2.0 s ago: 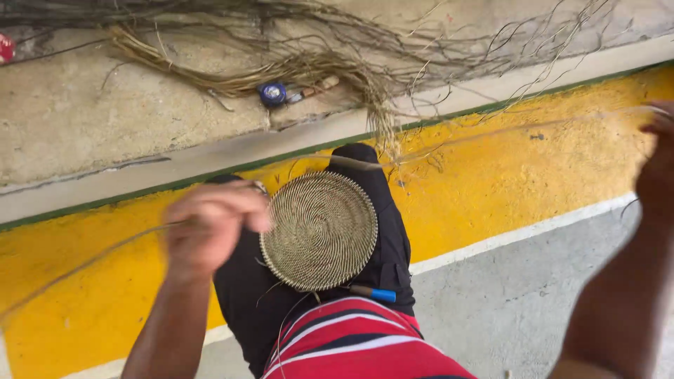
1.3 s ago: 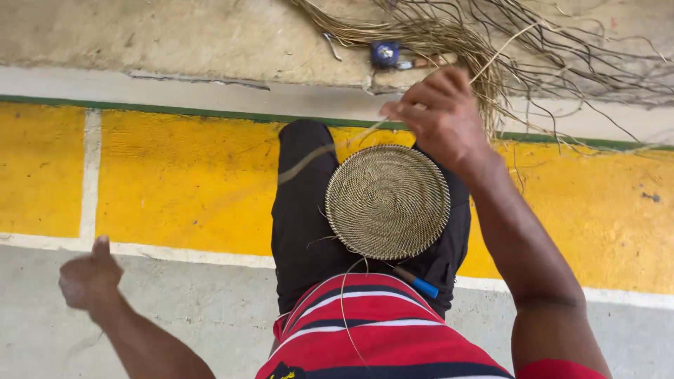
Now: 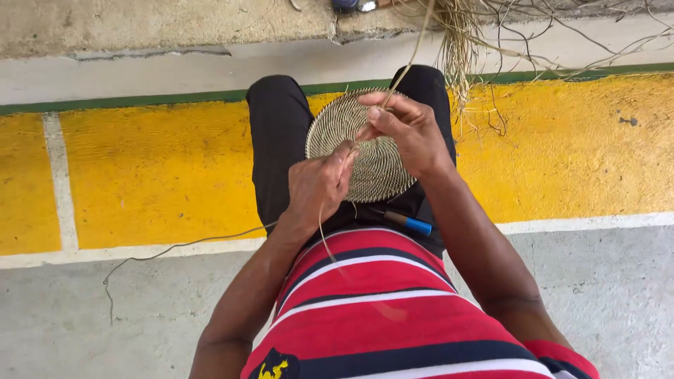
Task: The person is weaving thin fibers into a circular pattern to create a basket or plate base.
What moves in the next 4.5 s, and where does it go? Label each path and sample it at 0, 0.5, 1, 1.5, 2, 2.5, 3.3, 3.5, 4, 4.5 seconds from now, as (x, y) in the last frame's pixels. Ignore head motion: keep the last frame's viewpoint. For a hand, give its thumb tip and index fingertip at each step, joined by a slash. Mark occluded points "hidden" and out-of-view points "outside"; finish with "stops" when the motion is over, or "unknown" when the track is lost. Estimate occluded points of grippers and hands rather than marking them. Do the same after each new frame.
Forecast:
long thin plant fiber strand: (360, 136) (362, 162) (351, 169) (343, 181) (351, 171) (353, 171) (352, 174) (351, 167) (352, 155) (354, 157)
left hand: (356, 157)/(352, 145) (348, 186)/(353, 174) (328, 199)/(331, 188) (314, 213)/(320, 204) (343, 190)/(343, 180) (332, 197)/(339, 194) (325, 204)/(336, 212) (319, 202)/(330, 212) (336, 174)/(352, 182) (338, 181)/(348, 171)
right hand: (372, 115)/(362, 101) (381, 134)/(368, 121) (378, 138)/(367, 123) (379, 141)/(365, 132) (363, 155)/(355, 141) (373, 146)/(362, 129) (385, 128)/(373, 116) (390, 124)/(379, 110) (367, 141)/(353, 132) (364, 133)/(355, 121)

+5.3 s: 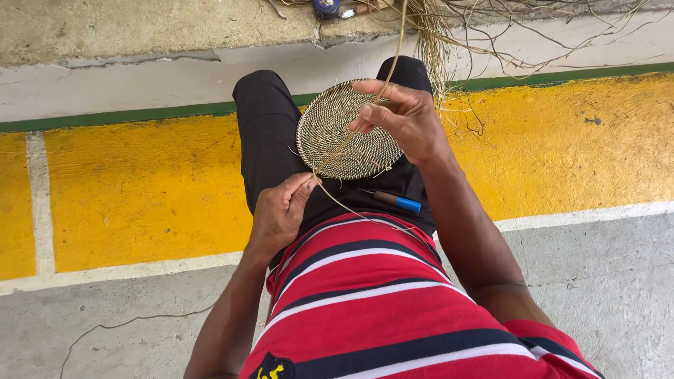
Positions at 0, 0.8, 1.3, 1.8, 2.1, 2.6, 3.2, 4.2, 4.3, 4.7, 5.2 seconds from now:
long thin plant fiber strand: (337, 151) (334, 158) (337, 157) (338, 158) (333, 134) (345, 135) (383, 129) (372, 126) (372, 133) (349, 135) (348, 143)
left hand: (311, 183)/(317, 177) (298, 203)/(310, 210) (293, 209)/(306, 217) (288, 212)/(301, 218) (280, 194)/(280, 181) (285, 198)/(285, 183) (289, 211)/(291, 208) (332, 173)/(337, 173) (339, 171)/(345, 173) (342, 149)/(346, 146) (342, 155)/(348, 154)
right hand: (364, 110)/(354, 92) (368, 101)/(360, 86) (380, 96)/(369, 79) (385, 90)/(376, 83) (399, 70)/(390, 61) (422, 56)/(412, 43) outside (422, 63)/(405, 72) (402, 81)/(388, 91) (362, 128)/(353, 119) (364, 112)/(356, 93)

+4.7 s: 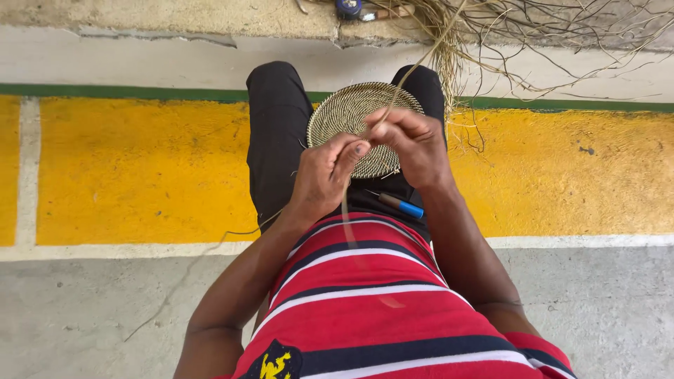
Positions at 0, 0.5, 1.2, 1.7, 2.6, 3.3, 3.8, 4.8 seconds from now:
long thin plant fiber strand: (369, 134) (368, 141) (355, 154) (356, 172) (359, 168) (365, 169) (362, 154) (357, 150)
left hand: (362, 146)/(364, 144) (361, 153)/(365, 152) (338, 173)/(344, 185) (332, 193)/(336, 213) (328, 197)/(332, 220) (325, 204)/(328, 230) (346, 165)/(359, 184) (344, 163)/(352, 168)
right hand: (382, 128)/(373, 119) (388, 113)/(381, 93) (383, 117)/(371, 103) (382, 131)/(368, 120) (387, 120)/(373, 107) (411, 118)/(401, 99) (391, 126)/(379, 117) (373, 117)/(360, 107)

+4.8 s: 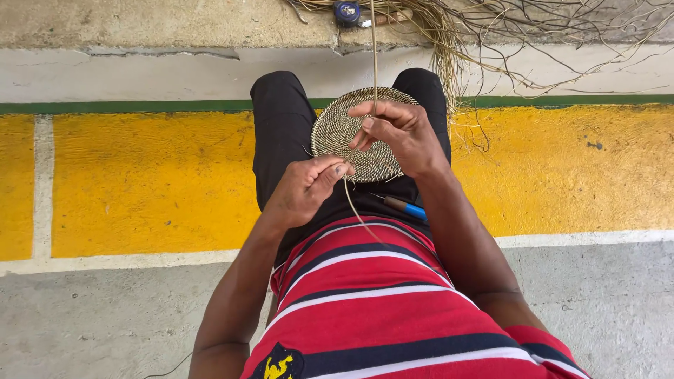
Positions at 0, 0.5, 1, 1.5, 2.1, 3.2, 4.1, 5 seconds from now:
long thin plant fiber strand: (354, 153) (352, 154) (373, 121) (365, 153) (360, 150) (360, 164) (356, 156) (369, 164)
left hand: (341, 167)/(350, 171) (335, 170)/(349, 180) (329, 176)/(341, 184) (356, 172)/(363, 171) (343, 182)/(355, 189) (352, 180)/(359, 191) (332, 188)/(342, 204) (346, 175)/(353, 172)
right hand: (368, 120)/(355, 111) (378, 111)/(366, 98) (461, 35)/(445, 37) (384, 104)/(372, 94) (383, 106)/(372, 93) (383, 119)/(367, 107) (382, 106)/(369, 98) (392, 111)/(371, 113)

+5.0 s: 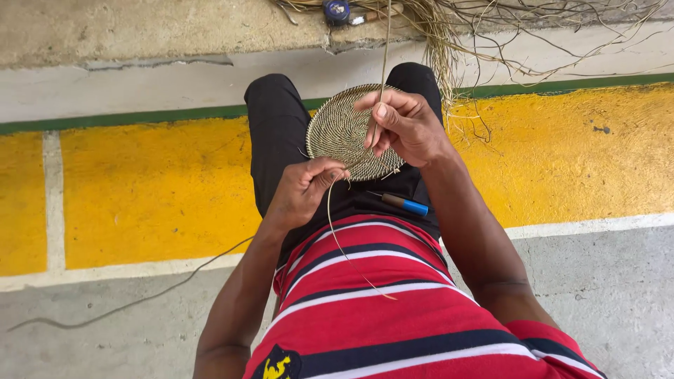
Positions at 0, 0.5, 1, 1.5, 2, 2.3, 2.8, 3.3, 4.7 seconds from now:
long thin plant fiber strand: (360, 160) (359, 126) (366, 148) (383, 153) (376, 151) (368, 154) (371, 160) (362, 177) (353, 179)
left hand: (338, 172)/(344, 169) (329, 176)/(337, 176) (359, 170)/(364, 158) (367, 182)/(375, 173) (358, 180)/(360, 168) (351, 180)/(350, 168) (346, 192)/(349, 185) (332, 213)/(343, 219) (305, 227)/(320, 250)
right hand: (379, 106)/(359, 109) (410, 53)/(392, 43) (380, 118)/(370, 125) (404, 111)/(399, 117) (401, 121)/(392, 105) (395, 120)/(387, 105) (403, 117)/(395, 97) (393, 120)/(380, 106) (396, 103)/(382, 87)

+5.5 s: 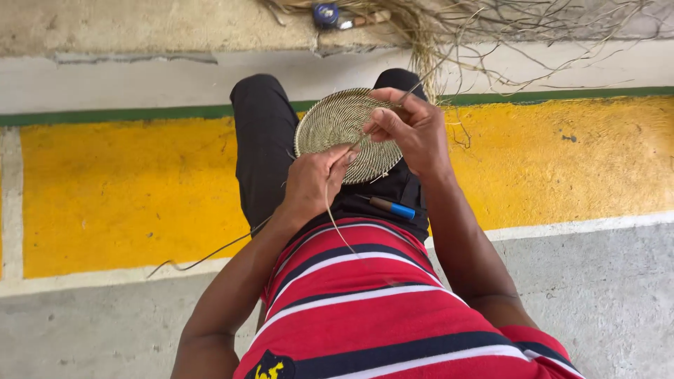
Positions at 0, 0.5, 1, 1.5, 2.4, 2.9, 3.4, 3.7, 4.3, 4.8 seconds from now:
long thin plant fiber strand: (358, 141) (354, 149) (350, 146) (351, 147) (364, 145) (363, 153) (370, 147) (370, 137) (377, 144) (376, 145)
left hand: (353, 155)/(356, 145) (345, 166)/(348, 152) (337, 166)/(340, 154) (336, 169)/(340, 154) (334, 182)/(345, 186) (334, 192)/(345, 201) (339, 189)/(351, 197) (344, 182)/(349, 184) (368, 159)/(368, 158) (344, 167)/(342, 168)
right hand: (376, 110)/(374, 92) (375, 116)/(362, 102) (378, 113)/(365, 102) (385, 109)/(371, 98) (407, 87)/(391, 78) (407, 87)/(389, 77) (417, 73)/(403, 67) (434, 54)/(419, 40) (404, 102)/(386, 91) (429, 82)/(412, 76)

